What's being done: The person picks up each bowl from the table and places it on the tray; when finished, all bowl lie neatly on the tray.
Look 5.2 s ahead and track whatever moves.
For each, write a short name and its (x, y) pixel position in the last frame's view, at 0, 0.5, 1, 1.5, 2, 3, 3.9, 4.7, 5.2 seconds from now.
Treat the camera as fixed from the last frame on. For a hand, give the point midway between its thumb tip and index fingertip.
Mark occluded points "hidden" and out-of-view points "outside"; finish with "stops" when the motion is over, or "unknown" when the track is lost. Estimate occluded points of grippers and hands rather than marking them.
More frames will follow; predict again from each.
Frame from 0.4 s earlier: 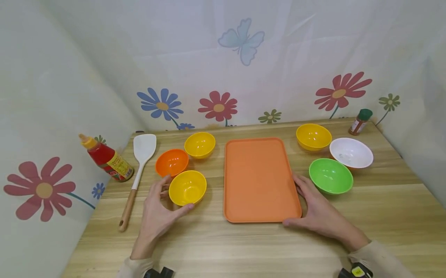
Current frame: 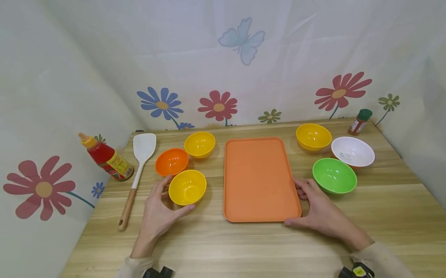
yellow plastic bowl: (187, 188) (188, 188) (188, 185) (208, 167) (238, 142) (273, 127) (275, 138) stops
left hand: (180, 188) (181, 189) (182, 186) (201, 168) (228, 142) (264, 128) (265, 138) (264, 126) (254, 102)

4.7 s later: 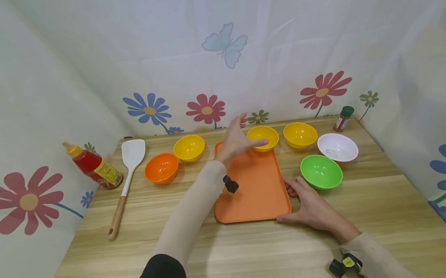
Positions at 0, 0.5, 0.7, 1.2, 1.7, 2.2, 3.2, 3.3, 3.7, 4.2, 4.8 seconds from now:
orange plastic bowl: (162, 168) (162, 168) (162, 168) (162, 168) (162, 168) (162, 168) (162, 169) (162, 168) (163, 168) (162, 165) (177, 147)
left hand: (252, 126) (240, 104) (228, 97) (198, 103) (172, 123) (155, 146) (158, 165) (157, 165) (157, 166) (158, 163) (174, 145)

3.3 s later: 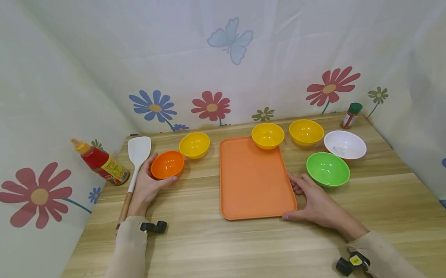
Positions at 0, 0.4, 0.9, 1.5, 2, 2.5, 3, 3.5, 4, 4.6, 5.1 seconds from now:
orange plastic bowl: (167, 165) (168, 165) (167, 162) (183, 144) (202, 132) (220, 125) (231, 129) (236, 138) stops
left hand: (163, 162) (163, 163) (163, 160) (179, 142) (198, 131) (215, 125) (225, 129) (230, 138) (229, 139) (228, 133) (217, 131)

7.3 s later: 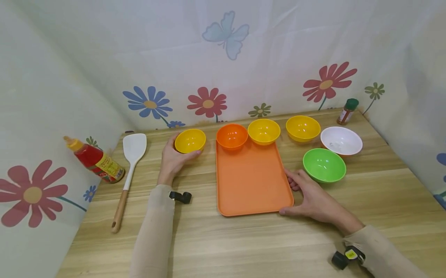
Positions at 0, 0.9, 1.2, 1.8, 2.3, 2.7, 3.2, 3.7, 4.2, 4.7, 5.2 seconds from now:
yellow plastic bowl: (190, 142) (198, 129) (206, 128) (220, 141) (229, 156) (229, 160) (230, 163) stops
left hand: (186, 141) (194, 129) (201, 129) (215, 141) (224, 156) (224, 160) (225, 162) (224, 161) (208, 147) (194, 161) (210, 183)

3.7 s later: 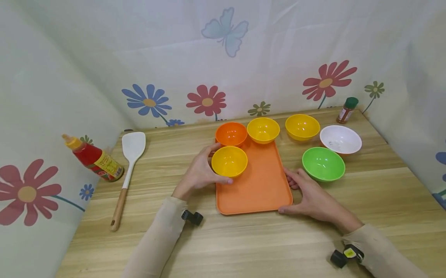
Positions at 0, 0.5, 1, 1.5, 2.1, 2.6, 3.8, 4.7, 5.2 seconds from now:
left hand: (224, 159) (207, 146) (193, 160) (209, 182) (219, 189) unknown
right hand: (274, 186) (274, 186) (273, 187) (274, 187) (274, 187) (274, 187) (312, 158) (331, 162) (324, 166)

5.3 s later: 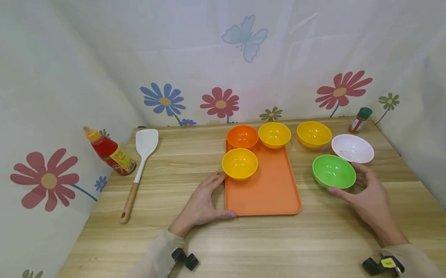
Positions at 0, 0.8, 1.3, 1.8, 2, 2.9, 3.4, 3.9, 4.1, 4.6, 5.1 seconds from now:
green plastic bowl: (334, 172) (334, 172) (330, 169) (315, 164) (305, 160) (286, 161) (281, 164) stops
right hand: (333, 173) (332, 172) (328, 170) (314, 164) (305, 161) (285, 161) (280, 164) (279, 164) (281, 163) (285, 160) (316, 140)

